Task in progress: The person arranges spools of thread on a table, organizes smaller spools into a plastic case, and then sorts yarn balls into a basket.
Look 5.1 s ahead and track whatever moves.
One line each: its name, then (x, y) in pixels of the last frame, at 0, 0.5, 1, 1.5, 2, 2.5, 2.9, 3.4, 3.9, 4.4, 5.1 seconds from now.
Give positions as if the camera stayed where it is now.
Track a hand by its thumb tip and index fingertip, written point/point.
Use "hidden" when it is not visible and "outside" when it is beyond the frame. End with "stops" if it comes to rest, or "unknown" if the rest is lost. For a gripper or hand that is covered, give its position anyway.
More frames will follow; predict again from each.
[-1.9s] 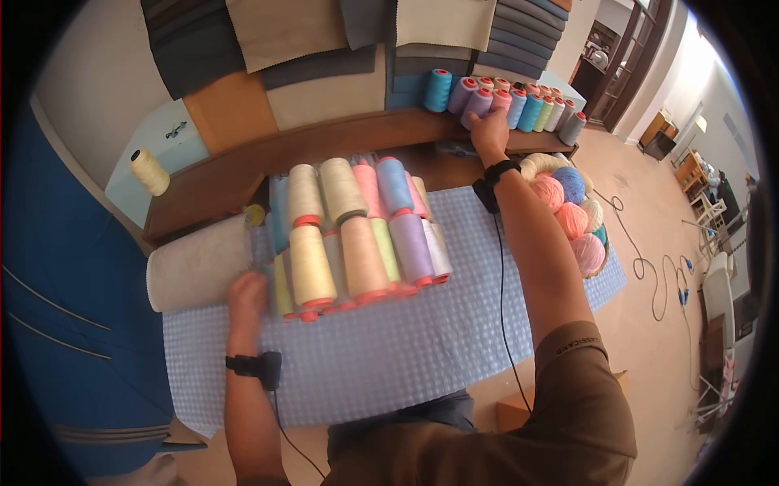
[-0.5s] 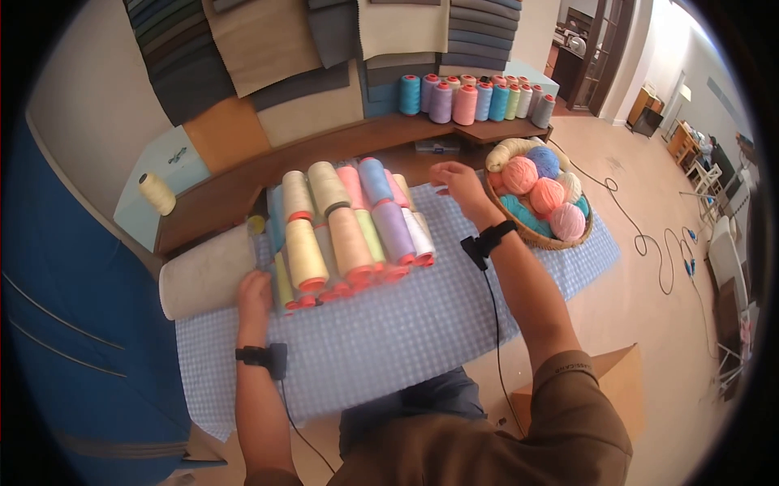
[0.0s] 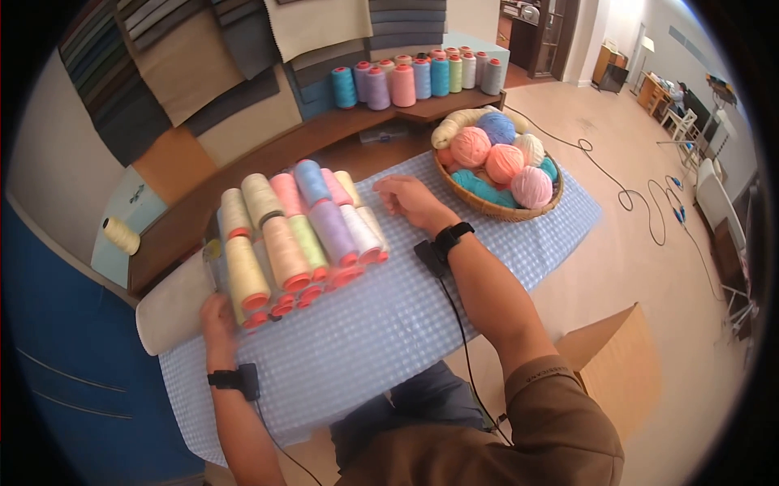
white thread spool: (360, 232) (360, 232) (360, 232) (360, 232) (360, 232) (360, 230) (357, 226) (363, 216) (378, 172) (460, 16) (481, 84)
right hand: (379, 185)/(376, 190) (375, 184)/(373, 193) (376, 186)/(375, 192) (366, 192)/(367, 202) (352, 227)/(371, 224) (365, 237)/(365, 213) (368, 252)/(344, 204) (382, 226)/(364, 210) (393, 160)/(377, 171) (456, 14)/(456, 19) (473, 78)/(479, 80)

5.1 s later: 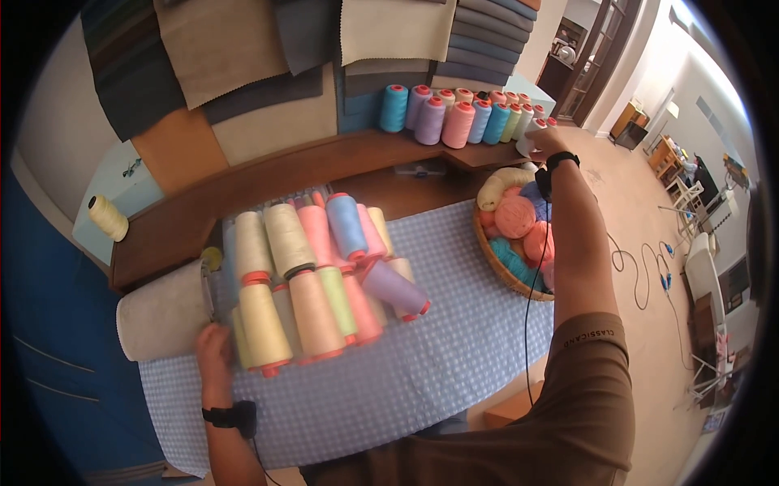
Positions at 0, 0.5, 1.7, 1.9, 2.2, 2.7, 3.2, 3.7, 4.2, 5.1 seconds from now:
lavender thread spool: (394, 288) (394, 288) (524, 142) (520, 139) stops
light beige thread spool: (402, 271) (402, 271) (402, 271) (402, 271) (402, 271) (402, 271) (422, 244) (503, 141) stops
right hand: (525, 131)/(529, 134) (506, 139)/(506, 139) (524, 128)/(531, 138) (519, 127)/(523, 138) (515, 127)/(519, 135) (438, 268)/(416, 254) (436, 270)/(430, 235) (496, 137)/(505, 141) (506, 139)/(511, 139) (360, 343)/(371, 296)

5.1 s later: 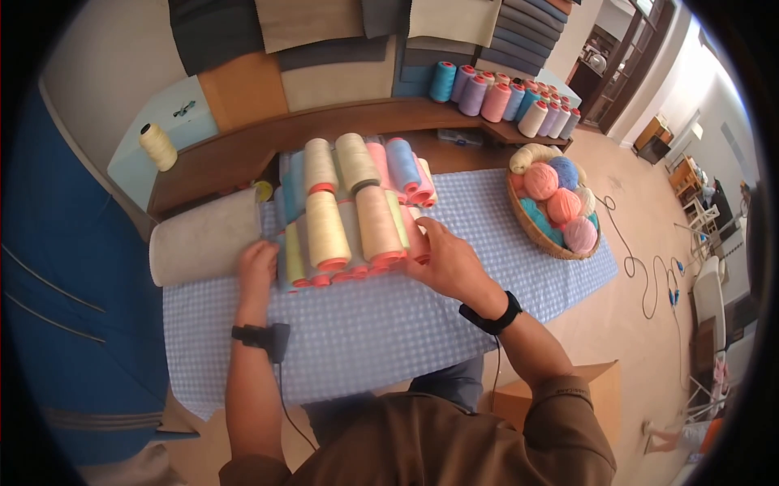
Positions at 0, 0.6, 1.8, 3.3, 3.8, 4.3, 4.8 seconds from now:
salmon pink thread spool: (415, 236) (444, 257) (515, 111) stops
peach thread spool: (377, 225) (377, 225) (377, 225) (430, 87) (419, 79) (411, 79) (411, 79)
light blue thread spool: (403, 165) (403, 165) (403, 165) (403, 165) (403, 165) (398, 160) (442, 132)
right hand: (409, 261)/(422, 221) (445, 261)/(433, 259) (509, 129)/(515, 127) (422, 90)/(442, 90) (417, 92)/(427, 96) (392, 177)/(415, 154) (459, 118)/(465, 118)

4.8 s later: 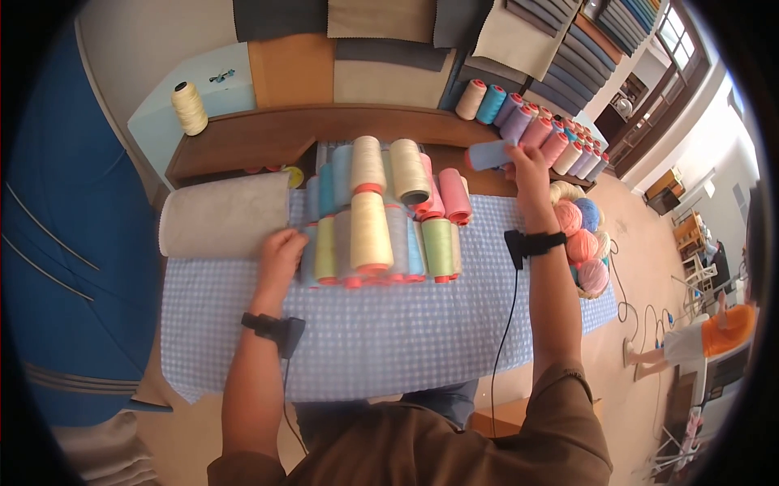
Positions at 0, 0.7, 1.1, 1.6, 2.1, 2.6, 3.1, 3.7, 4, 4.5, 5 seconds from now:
light blue thread spool: (488, 156) (500, 116) stops
pink thread spool: (454, 196) (454, 196) (454, 194) (487, 168) (482, 112) stops
cream thread spool with black core: (409, 171) (409, 171) (409, 171) (409, 171) (409, 171) (409, 171) (413, 174) (450, 95) (449, 94) (443, 91) (443, 91)
right hand: (508, 146)/(511, 146) (491, 124)/(506, 127) (454, 190)/(468, 190) (486, 170)/(482, 173) (475, 126)/(485, 131) (449, 156)/(451, 143) (413, 162)/(424, 176) (444, 97)/(468, 98) (445, 99)/(457, 105) (432, 147)/(437, 147) (436, 176)/(447, 164)

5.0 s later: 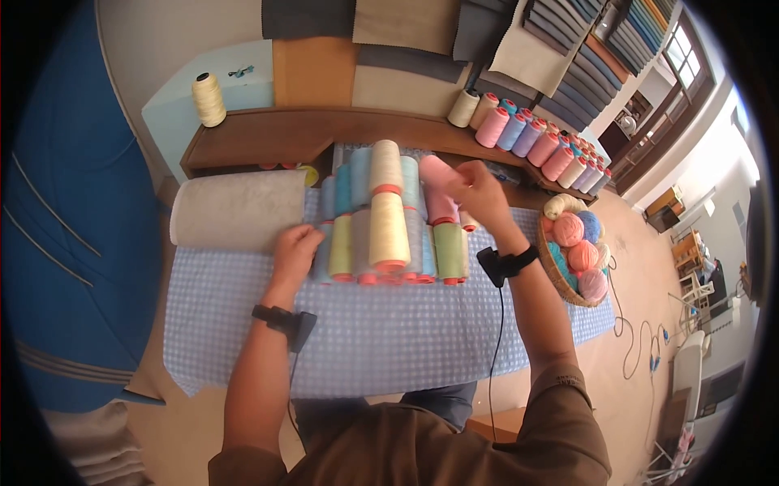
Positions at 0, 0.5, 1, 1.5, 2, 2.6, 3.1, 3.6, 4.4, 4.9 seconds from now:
pink thread spool: (443, 176) (473, 130) (473, 120) stops
pale yellow thread spool: (469, 220) (469, 220) (469, 220) (469, 205) (496, 229) (445, 107) (445, 98) stops
light pink thread spool: (441, 207) (441, 207) (441, 207) (441, 207) (441, 207) (441, 207) (441, 207) (441, 207) (436, 198) (455, 128)
right hand: (451, 182)/(460, 172) (474, 120)/(496, 117) (467, 133)/(477, 141) (464, 214)/(478, 213) (492, 234)/(505, 223) (433, 114)/(456, 116) (436, 104)/(448, 114) (435, 105)/(444, 111) (435, 196)/(445, 200) (452, 132)/(471, 128)

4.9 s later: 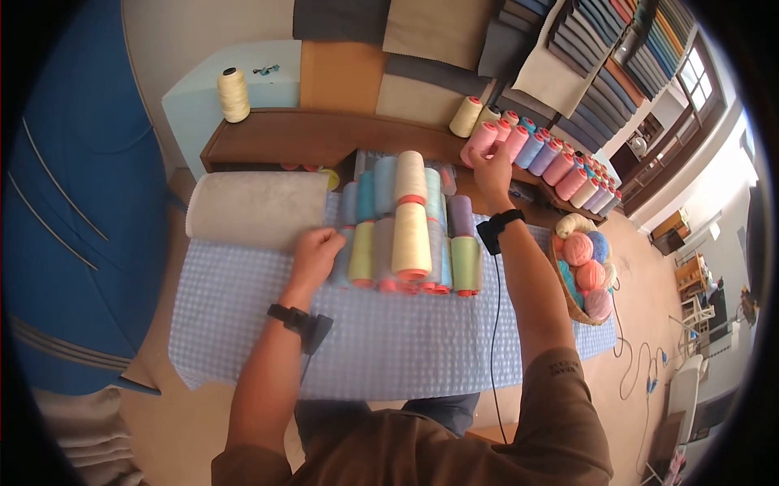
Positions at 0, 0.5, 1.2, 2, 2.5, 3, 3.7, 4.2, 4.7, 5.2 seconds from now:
large yellow thread spool: (411, 239) (411, 239) (411, 239) (412, 241) (461, 114) stops
cream thread spool with red core: (410, 176) (410, 176) (410, 176) (410, 176) (410, 176) (410, 176) (410, 176) (414, 146) (425, 101) (428, 105)
left hand: (341, 237)/(333, 252) (342, 236)/(335, 252) (340, 234)/(330, 248) (428, 241)/(395, 205) (463, 107)/(450, 96) (457, 113)/(448, 106) (422, 150)/(418, 140) (424, 137)/(412, 144) (433, 106)/(423, 100) (424, 108)/(417, 101)
right hand: (474, 147)/(492, 145) (472, 145)/(480, 152) (500, 215)/(496, 219) stops

